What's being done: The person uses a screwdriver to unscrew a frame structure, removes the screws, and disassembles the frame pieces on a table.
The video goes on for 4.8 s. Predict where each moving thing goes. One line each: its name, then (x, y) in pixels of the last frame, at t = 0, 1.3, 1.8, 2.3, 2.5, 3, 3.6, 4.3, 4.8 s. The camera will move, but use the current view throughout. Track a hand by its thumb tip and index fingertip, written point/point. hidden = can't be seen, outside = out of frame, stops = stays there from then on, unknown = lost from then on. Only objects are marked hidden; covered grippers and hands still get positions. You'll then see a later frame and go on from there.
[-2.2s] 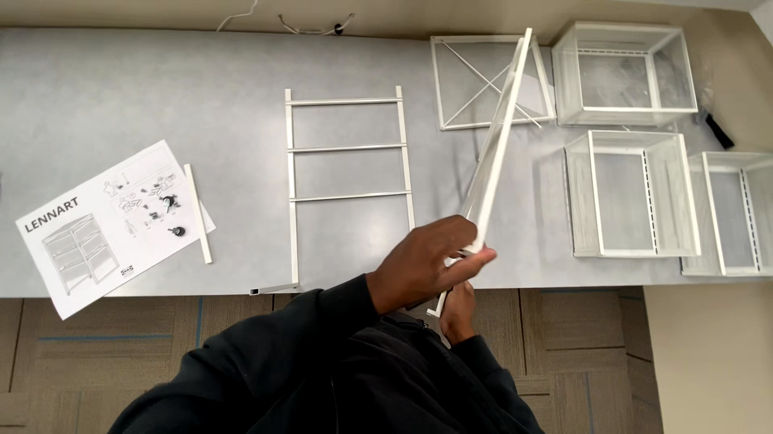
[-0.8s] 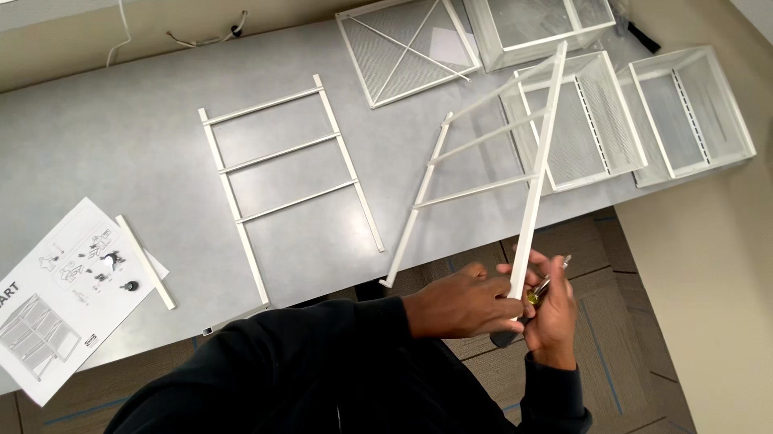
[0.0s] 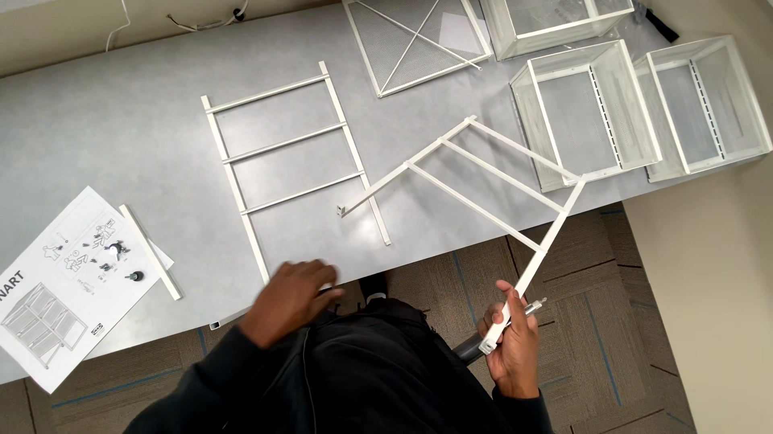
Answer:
white ladder-shaped side frame: (483, 199) (418, 189) (433, 178) (433, 177) (432, 176) (409, 169) (367, 180) stops
white ladder-shaped side frame: (296, 172) (296, 172) (296, 172) (296, 172) (296, 172) (290, 184) (307, 183) (313, 179) (320, 168)
white metal crossbar: (227, 319) (196, 296) (193, 299) (186, 305) (180, 315) (174, 322) (209, 315) (218, 314) (189, 267)
black and green screwdriver: (495, 334) (427, 314) (421, 277) (417, 271) (419, 271) (414, 272) (387, 278) (339, 280) (269, 292)
left hand: (342, 293)/(331, 289) (183, 294)/(188, 297) (182, 300)/(185, 308) (182, 305)/(186, 312) (184, 314)/(188, 316) (197, 319)/(206, 312) (237, 302)/(242, 296) (249, 308)/(248, 307) (247, 301)/(252, 299)
right hand: (511, 290)/(498, 284) (453, 274)/(441, 280) (443, 248)/(433, 252) (431, 239)/(422, 246) (430, 238)/(422, 250) (414, 240)/(413, 246) (389, 239)/(381, 251) (325, 277)/(329, 278) (253, 295)/(254, 291)

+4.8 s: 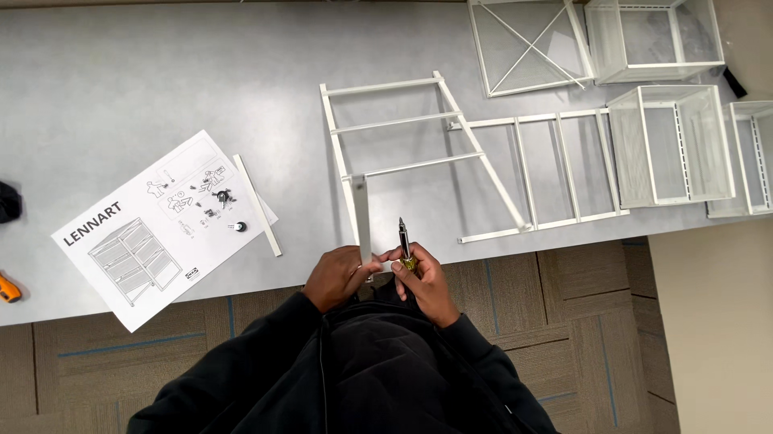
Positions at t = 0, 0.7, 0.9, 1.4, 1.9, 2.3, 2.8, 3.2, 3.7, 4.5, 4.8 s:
white ladder-shaped side frame: (411, 157) (428, 146) (423, 145) (436, 150) (426, 167) (424, 174) (439, 166) (452, 156) (468, 147) stops
white metal crossbar: (362, 223) (346, 132) (339, 126) (312, 101) (280, 66) (278, 65) (285, 63) (291, 57) (298, 48) (303, 46) (304, 40)
black and green screwdriver: (408, 260) (439, 262) (451, 250) (498, 208) (492, 154) (456, 132) (371, 122) (328, 89) (323, 30) (395, 7) (306, 44)
small metal screw: hidden (376, 257) (376, 257) (376, 257) (376, 257) (359, 199) (359, 192) (361, 180) (361, 170) (357, 155) (357, 148)
left hand: (379, 267)/(375, 267) (357, 209)/(383, 231) (350, 200)/(382, 222) (327, 142)/(364, 187) (294, 100)/(339, 149) (292, 98)/(339, 146) (299, 94)/(344, 144) (307, 85)/(352, 123) (313, 75)/(364, 111) (315, 65)/(352, 108) (322, 55)/(359, 99)
right hand: (394, 261)/(391, 258) (452, 281)/(449, 249) (466, 282)/(465, 252) (556, 231)/(582, 185) (548, 182)/(610, 54) (503, 159)/outside (434, 124)/outside unknown

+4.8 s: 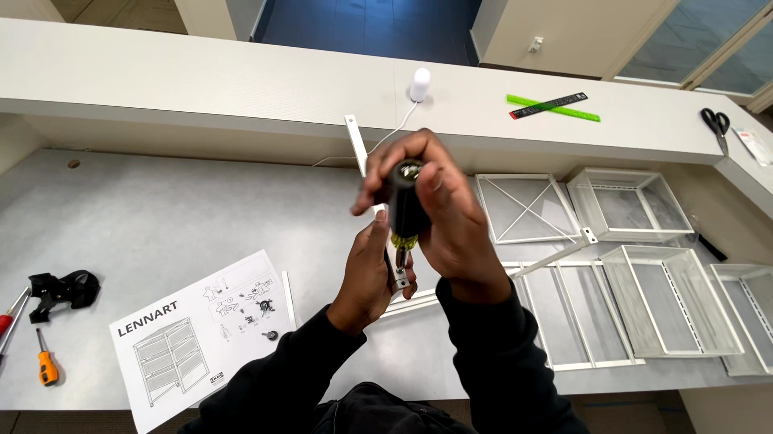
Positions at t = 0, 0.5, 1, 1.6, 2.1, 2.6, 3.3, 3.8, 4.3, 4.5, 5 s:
white ladder-shaped side frame: (483, 278) (493, 282) (494, 284) (499, 283) (498, 282) (497, 283) (493, 282) (493, 281) (490, 279) stops
black and green screwdriver: (406, 211) (425, 211) (436, 205) (449, 199) (446, 206) (442, 203) (441, 195) (447, 198) (443, 190) (443, 193) (439, 179)
right hand: (436, 169)/(384, 166) (468, 192)/(433, 161) (486, 190)/(442, 158) (500, 166)/(436, 172) (488, 164)/(431, 198) (466, 168)/(423, 198) (474, 182)/(431, 168) (474, 171)/(429, 189) (487, 181)/(431, 162) (474, 171)/(421, 190) (471, 174)/(424, 158)

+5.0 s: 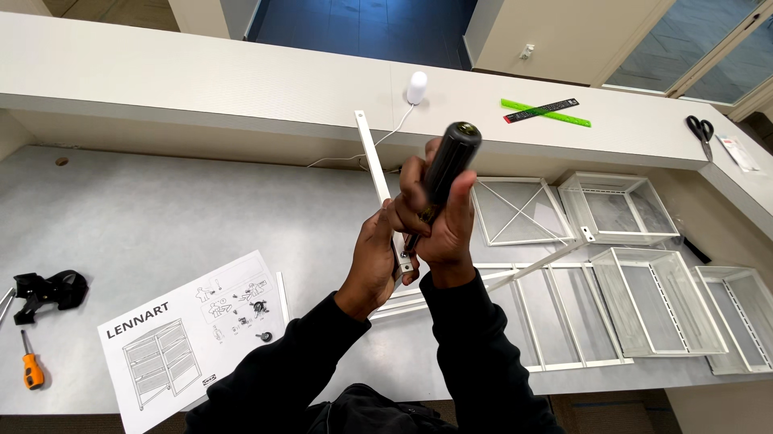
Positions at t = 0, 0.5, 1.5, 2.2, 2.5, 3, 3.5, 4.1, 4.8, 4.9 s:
black and green screwdriver: (442, 180) (443, 182) (439, 180) (446, 176) (446, 177) (449, 179) (454, 185) (456, 188) (461, 178) (459, 176)
left hand: (387, 196)/(405, 227) (387, 193)/(406, 224) (391, 194)/(412, 223) (392, 215)/(373, 180) (399, 224)/(410, 235) (402, 235)/(410, 242) (410, 252)/(407, 245) stops
right hand: (474, 175)/(428, 158) (478, 164)/(423, 171) (472, 162)/(415, 176) (483, 172)/(431, 157) (477, 175)/(431, 157) (482, 174)/(434, 163) (490, 177)/(437, 162) (481, 174)/(430, 186) (498, 172)/(454, 157) (500, 166)/(445, 165)

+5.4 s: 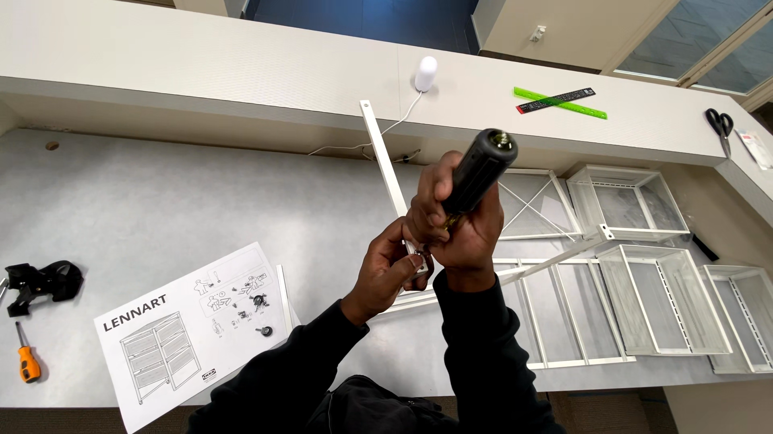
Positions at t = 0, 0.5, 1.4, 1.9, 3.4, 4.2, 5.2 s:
white ladder-shaped side frame: (498, 274) (497, 272) (494, 267) (495, 266) (489, 274) (488, 287) (494, 287)
white metal crossbar: (393, 184) (393, 186) (390, 183) (391, 183) (392, 194) (410, 195) (404, 190)
black and green screwdriver: (466, 188) (466, 180) (460, 168) (464, 178) (455, 295) (481, 303) (467, 301)
small metal screw: (423, 251) (423, 253) (420, 249) (420, 250) (404, 266) hidden hidden
left hand: (420, 257)/(420, 250) (423, 258)/(422, 253) (423, 257)/(421, 249) (420, 258)/(421, 251) (399, 267)/(414, 269) (262, 322)/(263, 322) (408, 222)/(436, 213)
right hand: (500, 171)/(441, 188) (495, 191)/(453, 163) (490, 176)/(445, 156) (501, 176)/(443, 173) (417, 285)/(423, 270) (446, 290)/(451, 273) (453, 290)/(451, 278)

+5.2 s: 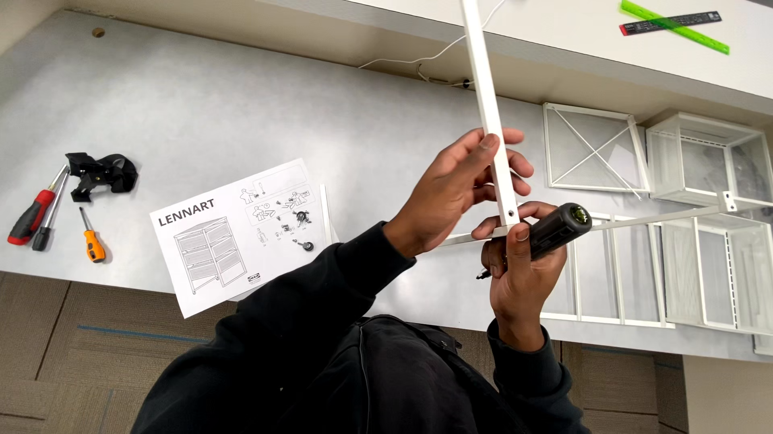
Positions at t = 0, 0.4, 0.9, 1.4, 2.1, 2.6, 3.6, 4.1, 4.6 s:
white ladder-shaped side frame: (574, 227) (581, 237) (550, 259) (524, 278) (537, 285) (526, 281) (506, 256) (628, 218) (726, 241)
white metal crossbar: (488, 102) (465, 105) (400, 234) (405, 267) (423, 274) (421, 284) (417, 274) (415, 253) (494, 292)
black and green screwdriver: (537, 239) (542, 266) (530, 302) (506, 367) (498, 373) (586, 280) (523, 222) (703, 213) outside
left hand: (489, 140)/(518, 135) (471, 120)/(490, 136) (419, 250)/(417, 258) (423, 271)/(414, 259) (443, 291)/(438, 292) (440, 297)/(437, 292) (435, 287)/(438, 276) (429, 264)/(433, 264) (504, 310)/(500, 313)
right hand: (525, 224)/(520, 212) (519, 250)/(510, 247) (505, 293)/(499, 286) (471, 370)/(469, 348) (479, 382)/(471, 346) (572, 293)/(556, 261) (509, 229)/(516, 227) (668, 208)/(674, 208) outside

